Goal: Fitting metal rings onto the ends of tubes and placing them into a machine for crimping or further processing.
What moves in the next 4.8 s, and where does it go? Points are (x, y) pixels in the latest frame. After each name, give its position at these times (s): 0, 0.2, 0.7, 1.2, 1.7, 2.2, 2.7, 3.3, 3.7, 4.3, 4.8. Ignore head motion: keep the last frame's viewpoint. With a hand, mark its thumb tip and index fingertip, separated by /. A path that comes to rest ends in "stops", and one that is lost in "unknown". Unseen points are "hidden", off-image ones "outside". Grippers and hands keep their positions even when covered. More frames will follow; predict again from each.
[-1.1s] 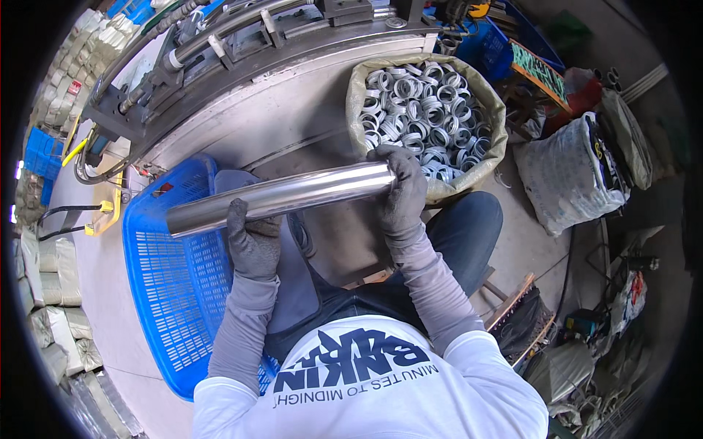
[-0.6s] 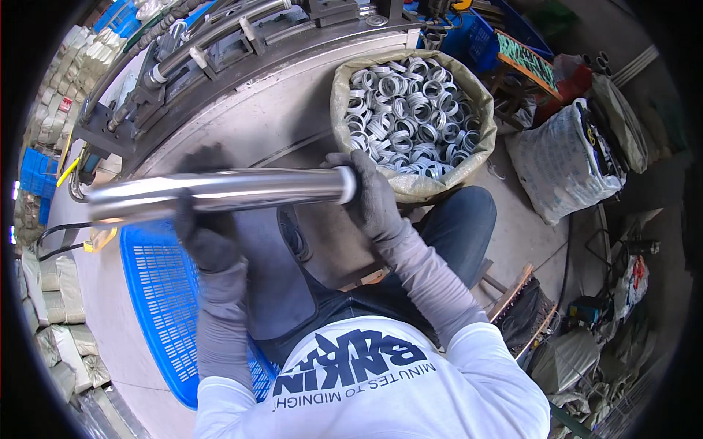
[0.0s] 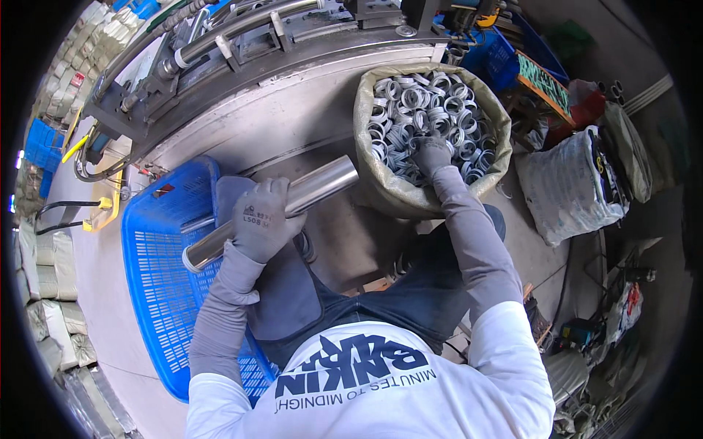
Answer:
shiny steel tube: (272, 211) (270, 215) (281, 214) (285, 219) (282, 222) (271, 198) (245, 13) (236, 26) stops
shiny steel tube: (202, 223) (202, 223) (202, 223) (202, 223) (202, 223) (202, 223) (202, 223) (202, 223) (202, 223) (210, 231) (242, 268)
light grey metal ring: (189, 260) (188, 263) (191, 254) (195, 257) (194, 256) (181, 245) (165, 56) (177, 60) stops
light grey metal ring: hidden (412, 136) (377, 184) (379, 187) (368, 192) (366, 160) outside outside outside outside hidden
light grey metal ring: hidden hidden hidden hidden hidden hidden (430, 148) (417, 148) (416, 153) (432, 141) (388, 152)
left hand: (301, 213)/(287, 191) (296, 216)/(283, 191) (302, 221)/(291, 193) (313, 227)/(303, 196) (312, 229)/(303, 195) (272, 218)/(263, 177) (253, 25)/(246, 2) (256, 138)/(256, 119) (221, 257)/(217, 250) (237, 228)/(237, 225) (252, 268)/(243, 263)
right hand: (412, 154)/(416, 146) (403, 152)/(408, 132) (378, 204)/(376, 152) (370, 175)/(359, 166) (368, 172)/(356, 171) (416, 157)/(422, 150) (421, 150)/(429, 132) (419, 150)/(417, 134) (413, 168)/(411, 141) (432, 137)/(434, 123) (406, 129)/(376, 129)

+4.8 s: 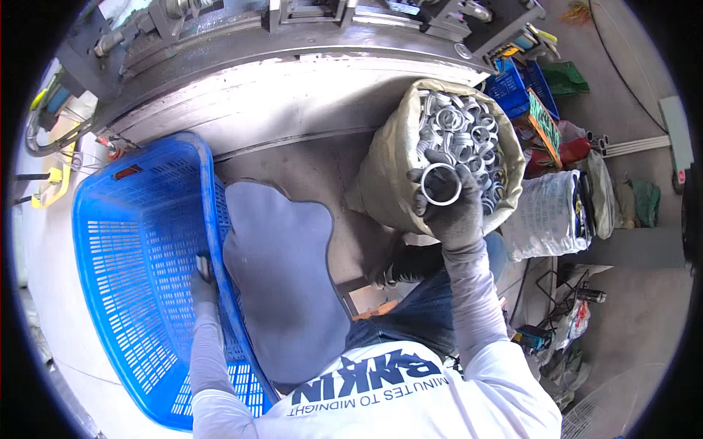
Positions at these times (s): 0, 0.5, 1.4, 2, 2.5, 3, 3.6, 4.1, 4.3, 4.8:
shiny steel tube: (205, 279) (331, 294) (330, 288) (320, 224) (356, 254) (352, 255) (358, 258) (359, 262) (353, 261) (336, 228)
light grey metal ring: (440, 184) (407, 233) (396, 240) (422, 214) (226, 331) (224, 326) (221, 321) (217, 319) (215, 317) (191, 307)
light grey metal ring: hidden hidden hidden hidden hidden (451, 200) (431, 227) (435, 219) (428, 217) (424, 185)
left hand: (212, 275)/(201, 269) (356, 277)/(371, 231) (355, 269)/(362, 239) (256, 232)/(254, 166) (339, 256)/(346, 219) (339, 257)/(341, 217) (345, 260)/(349, 220) (345, 261)/(349, 222) (347, 262)/(352, 224) (323, 246)/(333, 194)
right hand: (468, 167)/(429, 155) (410, 225)/(392, 214) (406, 219)/(387, 216) (431, 206)/(424, 182) (409, 174)/(412, 172) (463, 211)/(448, 182) (429, 252)/(420, 200) (450, 208)/(414, 197) (440, 205)/(408, 198) (468, 180)/(459, 163)

